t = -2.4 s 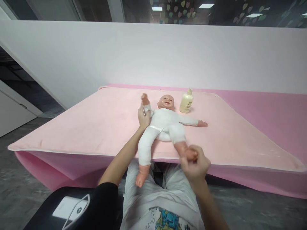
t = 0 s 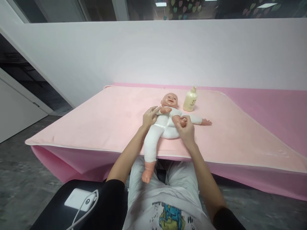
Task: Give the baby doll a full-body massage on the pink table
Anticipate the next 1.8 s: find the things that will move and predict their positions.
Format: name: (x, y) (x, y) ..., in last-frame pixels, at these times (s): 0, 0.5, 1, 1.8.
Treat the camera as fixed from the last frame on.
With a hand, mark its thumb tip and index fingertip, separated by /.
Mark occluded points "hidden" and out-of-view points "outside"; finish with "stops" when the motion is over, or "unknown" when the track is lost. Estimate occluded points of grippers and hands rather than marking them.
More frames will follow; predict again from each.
right hand: (180, 121)/(182, 120) (185, 151)/(188, 148) (181, 170)/(183, 166) (182, 171)/(184, 168)

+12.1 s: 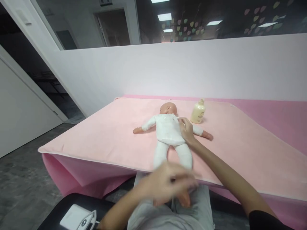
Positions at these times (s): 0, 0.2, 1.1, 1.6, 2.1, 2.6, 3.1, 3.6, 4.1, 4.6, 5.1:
left hand: (184, 157)/(191, 160) (169, 119)/(172, 121) (162, 121)/(165, 120) (164, 123)/(166, 123) (169, 133)/(172, 129) (167, 134)/(170, 132) (166, 123)/(169, 120) (170, 128)/(168, 129) (175, 128)/(175, 130) (168, 121)/(169, 119) (168, 121)/(169, 120)
right hand: (181, 120)/(178, 121) (178, 132)/(177, 135) (172, 138)/(180, 138) (171, 138)/(176, 136) (172, 136)/(178, 138) (176, 127)/(175, 126) (174, 130)/(173, 131) (173, 128)/(173, 129) (175, 125)/(173, 125) (173, 123)/(173, 124) (175, 121)/(174, 120)

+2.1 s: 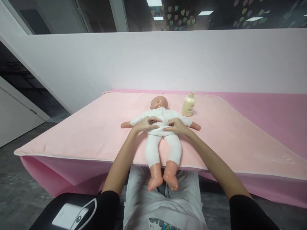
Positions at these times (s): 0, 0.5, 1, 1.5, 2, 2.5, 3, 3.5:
left hand: (159, 127)/(163, 123) (158, 127)/(161, 126) (157, 117)/(160, 114) (161, 122)/(159, 123) (165, 122)/(166, 124) (159, 115)/(160, 113) (159, 115)/(160, 114) (150, 112)/(150, 116)
right hand: (163, 130)/(168, 131) (166, 120)/(165, 119) (165, 123)/(164, 124) (164, 121)/(164, 122) (166, 118)/(164, 119) (164, 117)/(164, 118) (166, 115)/(165, 114) (168, 113)/(168, 111)

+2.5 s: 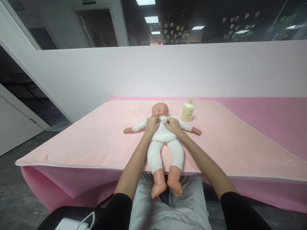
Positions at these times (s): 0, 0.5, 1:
left hand: (160, 121)/(161, 119) (160, 121)/(161, 120) (152, 118)/(152, 122)
right hand: (166, 123)/(165, 124) (167, 120)/(166, 119) (169, 119)/(169, 116)

